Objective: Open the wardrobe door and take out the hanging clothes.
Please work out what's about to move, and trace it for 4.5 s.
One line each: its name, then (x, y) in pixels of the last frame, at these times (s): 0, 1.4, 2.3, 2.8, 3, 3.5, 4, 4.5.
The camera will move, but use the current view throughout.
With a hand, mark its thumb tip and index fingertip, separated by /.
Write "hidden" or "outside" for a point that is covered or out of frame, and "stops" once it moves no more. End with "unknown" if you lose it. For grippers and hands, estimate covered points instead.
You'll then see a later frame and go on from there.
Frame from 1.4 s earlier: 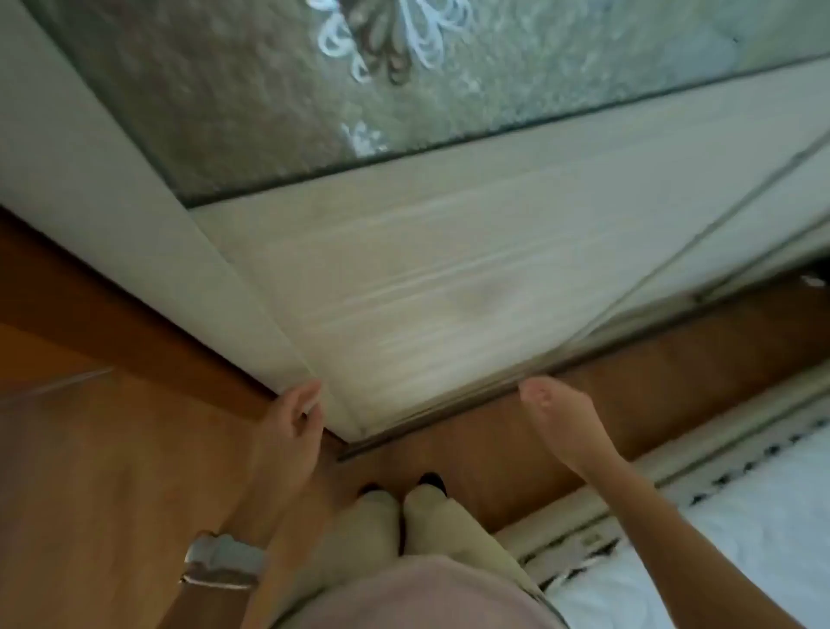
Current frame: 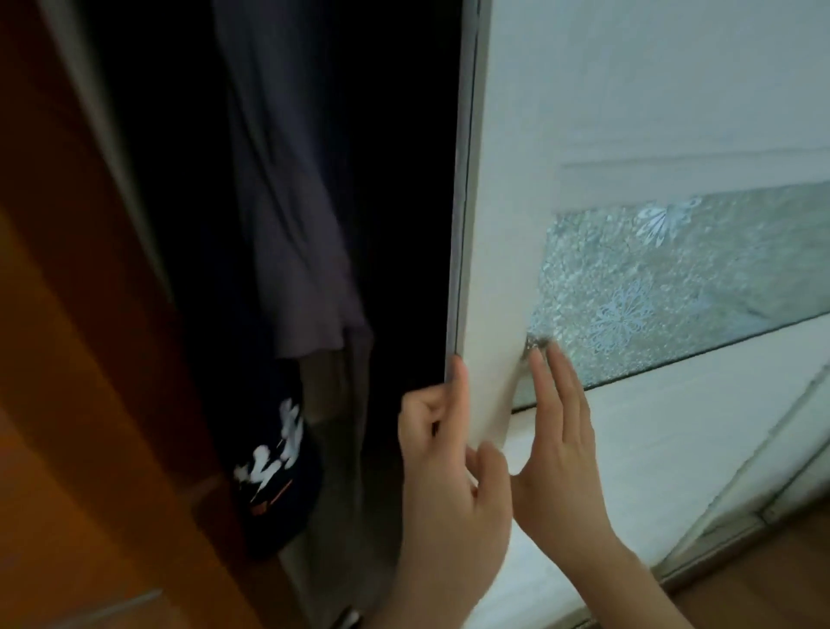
white sliding wardrobe door: (648, 259) outside outside outside outside hidden hidden hidden
black Li-Ning T-shirt on blue hanger: hidden (623, 186) (623, 186) (569, 127) (549, 118) (553, 68) (455, 156) hidden
black trousers on purple hanger: hidden (575, 178) (575, 178) (475, 120) (461, 108) (429, 68) (318, 187) hidden
left hand: (496, 446)/(457, 347) outside (802, 43)/(800, 25) outside outside outside outside unknown
right hand: (459, 444)/(538, 342) (776, 321)/outside (795, 74)/(783, 60) outside outside outside outside unknown

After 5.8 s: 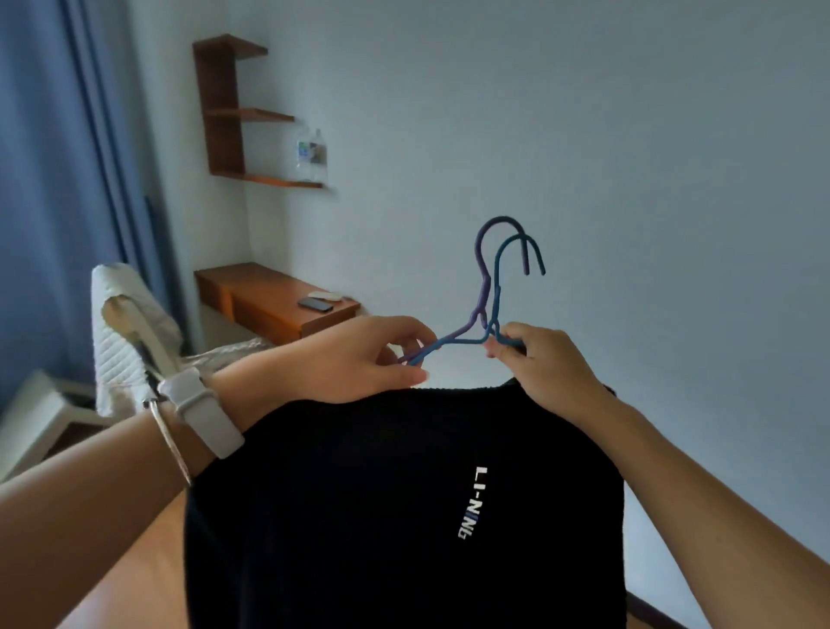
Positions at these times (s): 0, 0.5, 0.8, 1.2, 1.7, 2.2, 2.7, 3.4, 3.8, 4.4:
black Li-Ning T-shirt on blue hanger: (409, 519) (340, 431) (243, 370) (116, 353) outside outside outside outside outside outside
black trousers on purple hanger: hidden hidden hidden (166, 253) outside outside outside outside outside outside
left hand: (432, 369)/(445, 346) (278, 355)/(257, 326) (165, 304)/(153, 315) (59, 297)/(9, 296) outside outside outside outside outside outside
right hand: (484, 335)/(489, 354) (330, 301)/(326, 307) (221, 273)/(225, 274) (86, 275)/(92, 271) outside outside outside outside outside outside

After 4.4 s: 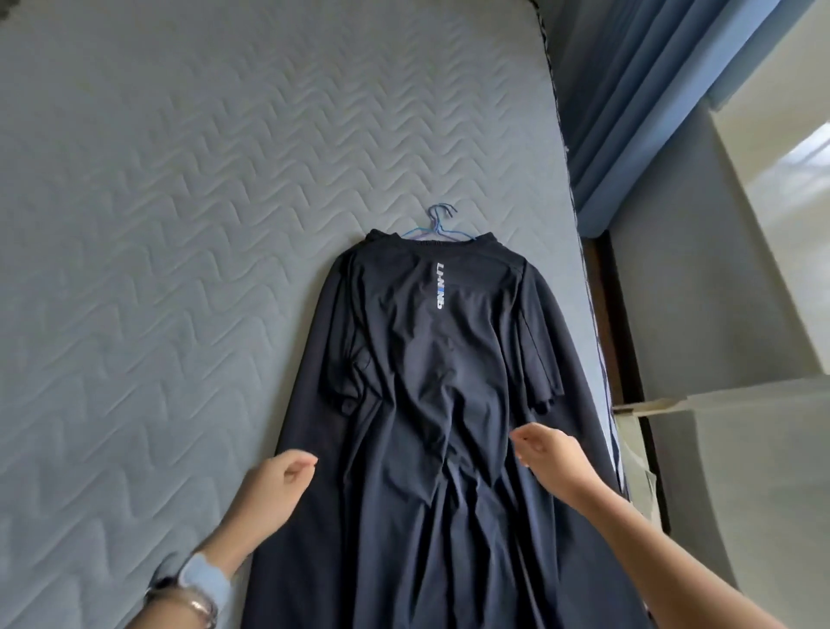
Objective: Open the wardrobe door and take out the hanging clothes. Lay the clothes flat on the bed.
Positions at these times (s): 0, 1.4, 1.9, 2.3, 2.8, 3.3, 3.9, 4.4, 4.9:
left hand: (311, 470)/(325, 466) outside unknown
right hand: (521, 445)/(509, 447) outside outside outside unknown

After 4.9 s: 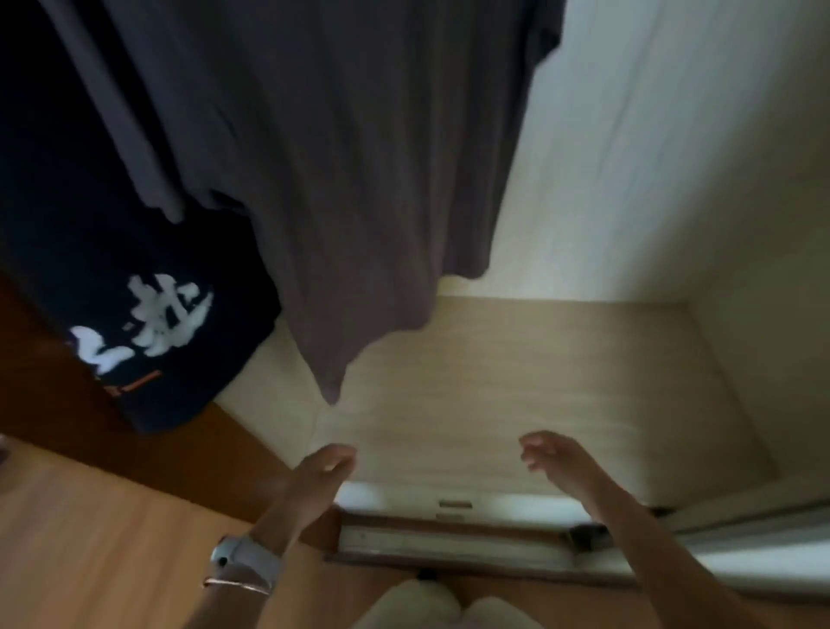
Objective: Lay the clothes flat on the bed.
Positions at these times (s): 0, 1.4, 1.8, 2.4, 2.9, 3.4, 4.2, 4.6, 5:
grey T-shirt on blue hanger: (363, 156) outside outside (92, 244) hidden hidden hidden hidden hidden
navy printed shorts on purple hanger: (130, 285) outside outside outside (89, 328) hidden hidden hidden hidden

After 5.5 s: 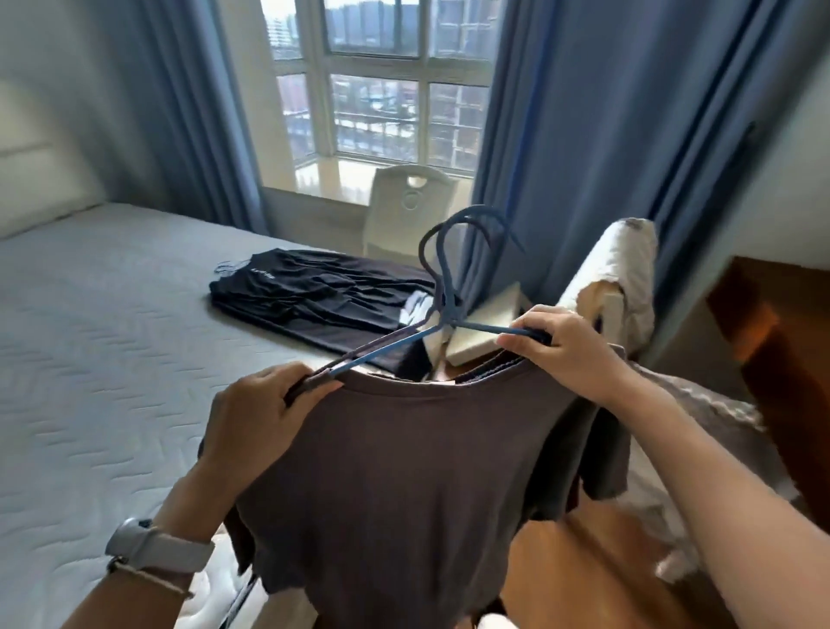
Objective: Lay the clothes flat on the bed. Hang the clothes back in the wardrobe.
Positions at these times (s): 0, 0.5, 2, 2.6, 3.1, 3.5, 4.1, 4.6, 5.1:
grey T-shirt on blue hanger: (402, 486) (352, 350) (172, 352) (195, 393) (227, 399) stops
navy printed shorts on purple hanger: hidden hidden (256, 312) (115, 349) stops
left hand: (332, 380)/(315, 386) (286, 291)/(269, 306) (44, 325)/(39, 339) (138, 397)/(124, 399) (206, 408)/(210, 414) (328, 453)/(330, 444) (350, 401)/(356, 410) (390, 333)/(394, 340) (382, 328)/(386, 336)
right hand: (493, 340)/(498, 340) (400, 254)/(396, 238) (154, 273)/(156, 271) (195, 349)/(186, 346) (293, 343)/(297, 351) (403, 361)/(401, 366) (475, 372)/(472, 374) (475, 297)/(473, 302) (482, 289)/(480, 286)

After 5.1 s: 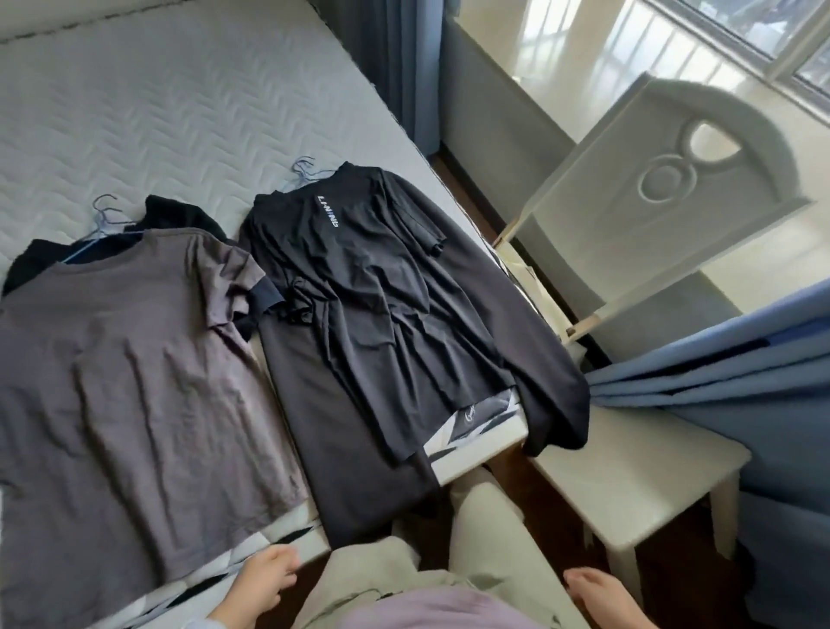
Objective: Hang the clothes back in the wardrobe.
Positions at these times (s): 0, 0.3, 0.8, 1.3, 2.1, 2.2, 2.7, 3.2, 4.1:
black Li-Ning T-shirt on blue hanger: (383, 298) (383, 298) (383, 298) (383, 298) (357, 241) (359, 240) (350, 197) (306, 77) hidden
left hand: (293, 545)/(300, 551) (375, 532)/(381, 530) (348, 408)/(355, 403) (318, 233)/(308, 228) (309, 248)/(304, 238) (308, 243)/(303, 236) (324, 122)/(326, 107) outside unknown
right hand: (572, 592)/(565, 603) (610, 469)/(601, 473) (521, 328)/(515, 335) (376, 206)/(372, 212) (308, 166)/(314, 172) (314, 164)/(317, 169) (297, 80)/(288, 80) outside unknown

